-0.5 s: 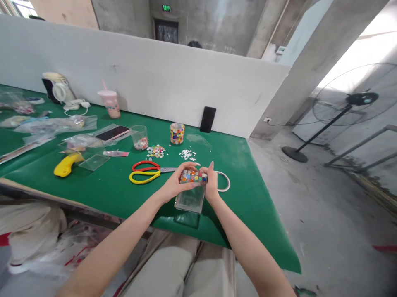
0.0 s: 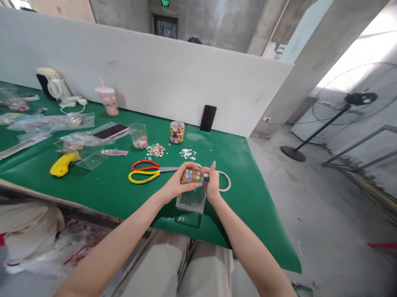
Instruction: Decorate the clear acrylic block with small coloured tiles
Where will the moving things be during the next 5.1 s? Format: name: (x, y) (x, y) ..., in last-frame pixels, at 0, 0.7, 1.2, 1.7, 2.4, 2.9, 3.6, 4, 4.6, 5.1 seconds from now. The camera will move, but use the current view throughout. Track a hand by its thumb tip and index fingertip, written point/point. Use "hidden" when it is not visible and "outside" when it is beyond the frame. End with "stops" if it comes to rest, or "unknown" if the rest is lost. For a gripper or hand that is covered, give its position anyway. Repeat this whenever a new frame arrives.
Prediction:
left hand: (199, 185)/(197, 169) (195, 171)/(193, 165) (190, 169)/(188, 160) (189, 169)/(182, 158) (190, 170)/(183, 159) (190, 169)/(184, 159) (185, 152)/(198, 144) (208, 131)/(232, 127) (210, 135)/(234, 129) (213, 133)/(241, 141)
right hand: (215, 164)/(204, 181) (209, 158)/(199, 168) (192, 173)/(187, 173) (193, 170)/(189, 171) (195, 170)/(191, 172) (194, 170)/(191, 172) (208, 157)/(205, 147) (214, 147)/(210, 118) (217, 143)/(207, 130) (219, 146)/(210, 123)

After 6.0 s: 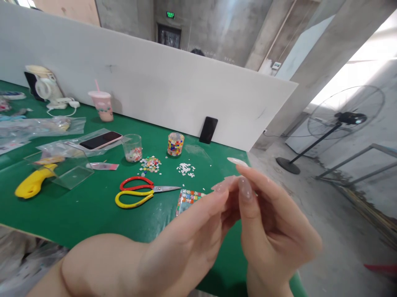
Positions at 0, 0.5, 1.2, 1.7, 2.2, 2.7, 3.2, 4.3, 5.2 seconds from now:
left hand: (230, 184)/(266, 183) (237, 191)/(264, 190) (249, 197)/(233, 149) (250, 200)/(236, 148) (245, 195)/(232, 142) (250, 199)/(244, 142) (249, 197)/(244, 150) (257, 205)/(254, 158) (253, 203)/(254, 158)
right hand: (238, 191)/(242, 167) (242, 199)/(242, 179) (252, 203)/(250, 189) (261, 211)/(267, 199) (297, 201)/(243, 196) (265, 189)/(252, 200) (264, 188)/(254, 200) (262, 201)/(255, 190) (254, 211)/(247, 193)

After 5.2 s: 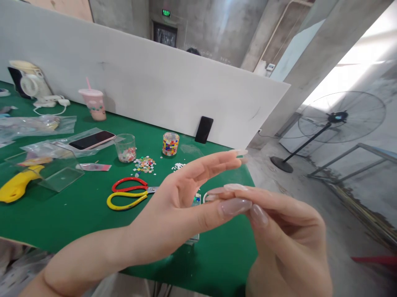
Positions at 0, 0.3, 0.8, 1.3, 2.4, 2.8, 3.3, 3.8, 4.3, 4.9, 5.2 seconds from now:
left hand: (242, 204)/(243, 158) (241, 203)/(241, 155) (239, 203)/(239, 157) (240, 199)/(241, 154) (234, 199)/(234, 153) (218, 189)/(246, 157) (224, 203)/(240, 174) (230, 187)/(245, 182) (218, 184)/(246, 178) (221, 194)/(245, 169) (220, 193)/(264, 166)
right hand: (242, 213)/(235, 195) (242, 209)/(235, 194) (248, 201)/(241, 192) (244, 201)/(236, 190) (262, 200)/(235, 193) (250, 213)/(250, 193) (247, 215)/(253, 200) (250, 209)/(241, 191) (256, 208)/(237, 199) (260, 210)/(248, 187) (257, 213)/(244, 197)

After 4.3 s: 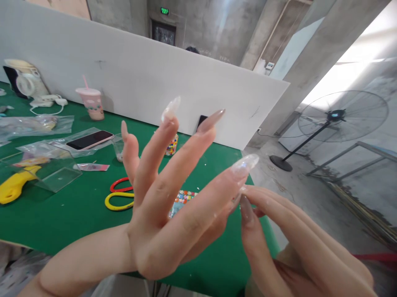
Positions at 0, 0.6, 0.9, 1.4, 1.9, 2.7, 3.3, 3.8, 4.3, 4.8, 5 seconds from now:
left hand: (214, 186)/(243, 180) (217, 196)/(241, 171) unknown
right hand: (254, 210)/(233, 201) (257, 212)/(244, 190) (255, 215)/(240, 199) (246, 212)/(226, 198) (255, 211)/(234, 202) (268, 201)/(249, 203) (259, 186)/(240, 197) (241, 187)/(234, 197) (236, 199)/(236, 205) (243, 195)/(239, 203) (236, 200)/(236, 199)

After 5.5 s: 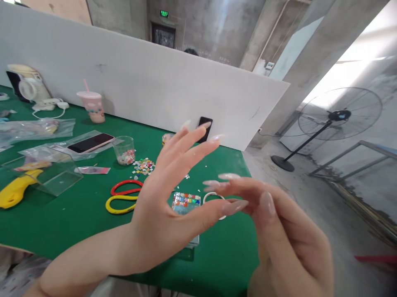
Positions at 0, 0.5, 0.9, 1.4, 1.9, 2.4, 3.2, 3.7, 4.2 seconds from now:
left hand: (226, 196)/(225, 144) (223, 195)/(229, 146) (224, 196)/(230, 161) (213, 206)/(255, 189) (147, 173)/(138, 172) (147, 176)/(146, 171) (152, 174)/(150, 168) (151, 174)/(149, 169) (152, 167)/(149, 163)
right hand: (257, 193)/(229, 189) (245, 208)/(217, 198) (232, 197)/(209, 203) (229, 165)/(219, 178) (224, 185)/(216, 192) (231, 188)/(221, 198) (227, 188)/(221, 197) (223, 190)/(228, 185) (224, 190)/(229, 184)

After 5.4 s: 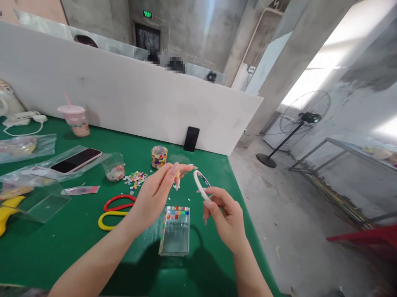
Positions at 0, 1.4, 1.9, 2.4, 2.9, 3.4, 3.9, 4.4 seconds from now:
thin white tape roll: (203, 187) (197, 201) (200, 200) (200, 197) (201, 198) (202, 198) (203, 199) (195, 190)
left hand: (175, 167)/(182, 182) (175, 179)/(170, 201) (181, 182)/(179, 206) (183, 184)/(181, 203) (180, 187)/(175, 204) (185, 185)/(177, 206) (188, 187)/(176, 206) (172, 165)/(165, 184)
right hand: (206, 199)/(201, 193) (203, 204)/(194, 208) (204, 202)/(197, 199) (202, 196)/(194, 197) (202, 198)/(194, 201) (200, 196)/(194, 200) (200, 198)/(193, 202) (194, 205)/(186, 200)

